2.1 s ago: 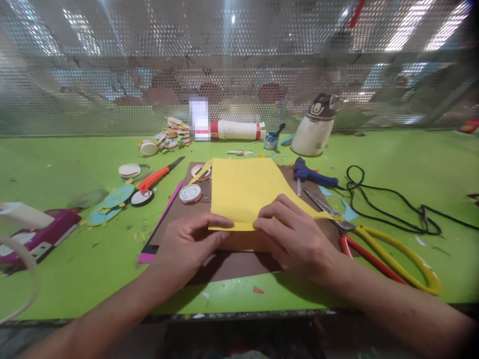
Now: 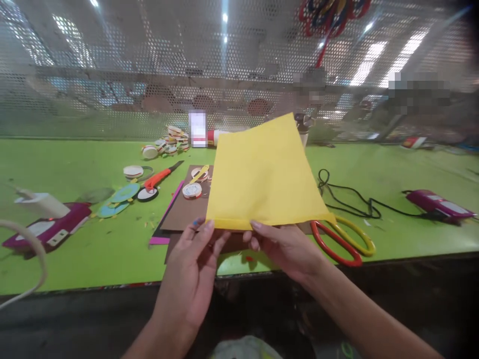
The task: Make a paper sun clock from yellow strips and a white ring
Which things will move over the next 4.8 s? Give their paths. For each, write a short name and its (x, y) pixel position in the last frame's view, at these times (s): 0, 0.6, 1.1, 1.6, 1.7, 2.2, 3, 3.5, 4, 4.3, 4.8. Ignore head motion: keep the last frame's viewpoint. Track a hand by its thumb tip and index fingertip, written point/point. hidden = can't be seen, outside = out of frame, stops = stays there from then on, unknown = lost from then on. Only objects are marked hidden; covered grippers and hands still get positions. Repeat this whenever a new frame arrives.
yellow paper sheet: (260, 179) (245, 197) (247, 196) (245, 194) (246, 194) (249, 196) (252, 198) (252, 197) (262, 204) stops
large scissors with red and yellow handles: (333, 231) (333, 231) (321, 218) (365, 226) (375, 251) (374, 245) (316, 212) (358, 214) (322, 273) (302, 305) (298, 301)
left hand: (219, 224)/(219, 215) (229, 219)/(227, 221) (235, 221)/(230, 209) (236, 216)/(231, 202) (238, 217)/(232, 204) (238, 219)/(237, 215) (239, 222)/(234, 212) (241, 219)/(238, 216) (257, 230)/(251, 229) (264, 233)/(259, 226) (266, 236)/(259, 223)
right hand: (253, 223)/(249, 232) (330, 243)/(323, 238) (345, 234)/(318, 212) (368, 247)/(355, 231) (376, 252)/(368, 258) (378, 263)/(368, 267) (305, 228)/(298, 204) (335, 225)/(329, 209) unknown

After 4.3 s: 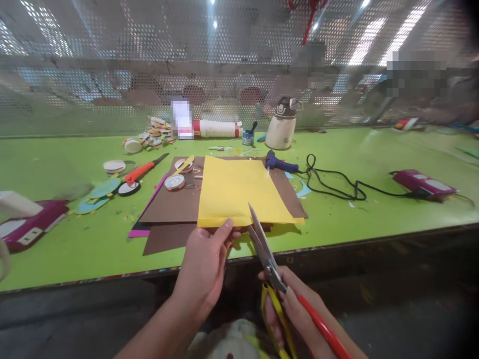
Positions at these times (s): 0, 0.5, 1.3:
right hand: (275, 283)/(262, 280) (270, 283)/(258, 273) (263, 288)/(255, 277)

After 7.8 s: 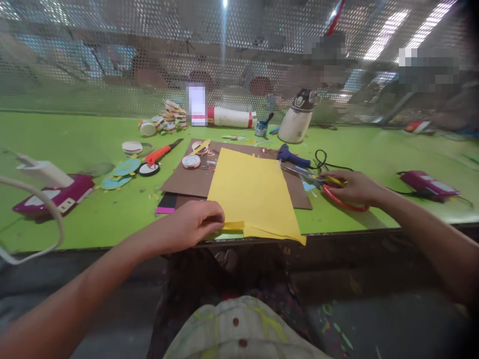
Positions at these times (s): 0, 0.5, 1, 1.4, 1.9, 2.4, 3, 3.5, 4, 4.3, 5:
left hand: (223, 224)/(219, 229) (225, 217)/(223, 223) (225, 218)/(228, 210) (220, 216)/(223, 208) (218, 219)/(222, 208) (217, 220)/(221, 207) (216, 222)/(219, 211) (212, 221)/(218, 226) (212, 224)/(218, 227) (219, 253)/(229, 236) (217, 263)/(227, 235)
right hand: (326, 186)/(321, 177) (247, 231)/(238, 212) (242, 219)/(231, 208) (242, 223)/(233, 213) (244, 225)/(235, 216) (245, 226)/(234, 213) (246, 225)/(234, 211) (259, 237)/(228, 233) (258, 244)/(230, 233) (258, 244)/(232, 233) (260, 244)/(239, 235)

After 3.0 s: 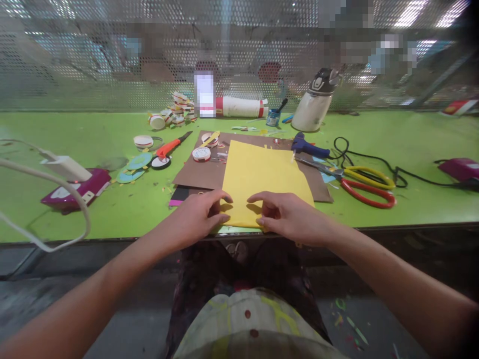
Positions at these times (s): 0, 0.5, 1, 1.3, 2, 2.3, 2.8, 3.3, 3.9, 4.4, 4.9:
left hand: (229, 215)/(232, 204) (225, 215)/(231, 220) (225, 217)/(231, 220) (233, 247)/(243, 230) (232, 256)/(241, 229) (231, 254)/(240, 229) (232, 254)/(243, 228) (234, 251)/(244, 230) (238, 254)/(243, 229) (232, 255)/(237, 228) (216, 246)/(224, 229)
right hand: (261, 219)/(247, 204) (275, 231)/(242, 226) (274, 238)/(244, 227) (273, 238)/(246, 226) (276, 238)/(253, 229) (277, 238)/(254, 229) (276, 238)/(255, 229) (278, 237)/(255, 230) (267, 244)/(249, 229) (284, 247)/(259, 233) (286, 234)/(266, 223)

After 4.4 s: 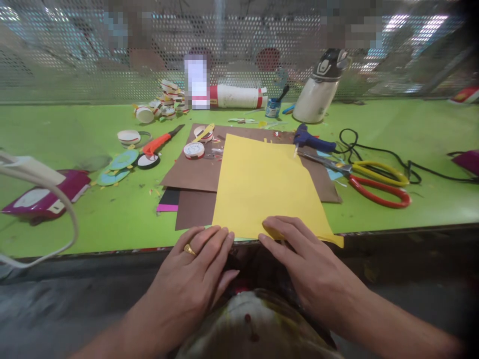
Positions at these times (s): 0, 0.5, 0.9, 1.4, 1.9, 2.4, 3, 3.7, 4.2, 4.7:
left hand: (229, 268)/(235, 237) (210, 259)/(219, 239) (216, 241)/(220, 242) (222, 228)/(222, 235) (219, 221)/(217, 229) (218, 222)/(215, 229) (218, 219)/(214, 228) (217, 225)/(212, 233) (220, 220)/(212, 228) (220, 221)/(215, 226)
right hand: (288, 258)/(260, 242) (292, 246)/(267, 233) (258, 245)/(254, 246) (259, 232)/(258, 241) (261, 227)/(258, 235) (259, 222)/(260, 229) (259, 222)/(261, 230) (260, 228)/(259, 236) (260, 223)/(262, 233) (260, 224)/(263, 233)

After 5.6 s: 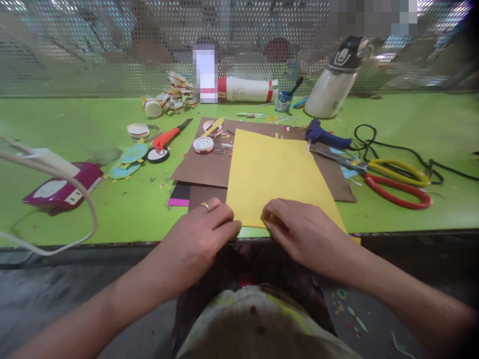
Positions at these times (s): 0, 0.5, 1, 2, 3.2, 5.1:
yellow paper sheet: (278, 182) (277, 183) (277, 182) (283, 187) (288, 189) (293, 179)
left hand: (228, 233)/(237, 234) (228, 247)/(235, 241) (224, 247)/(233, 242) (214, 239)/(232, 232) (236, 220)/(226, 210) (263, 199)/(256, 191)
right hand: (271, 221)/(269, 225) (252, 261)/(248, 233) (252, 258)/(248, 227) (281, 258)/(276, 227) (287, 258)/(273, 242) (392, 179)/(360, 162)

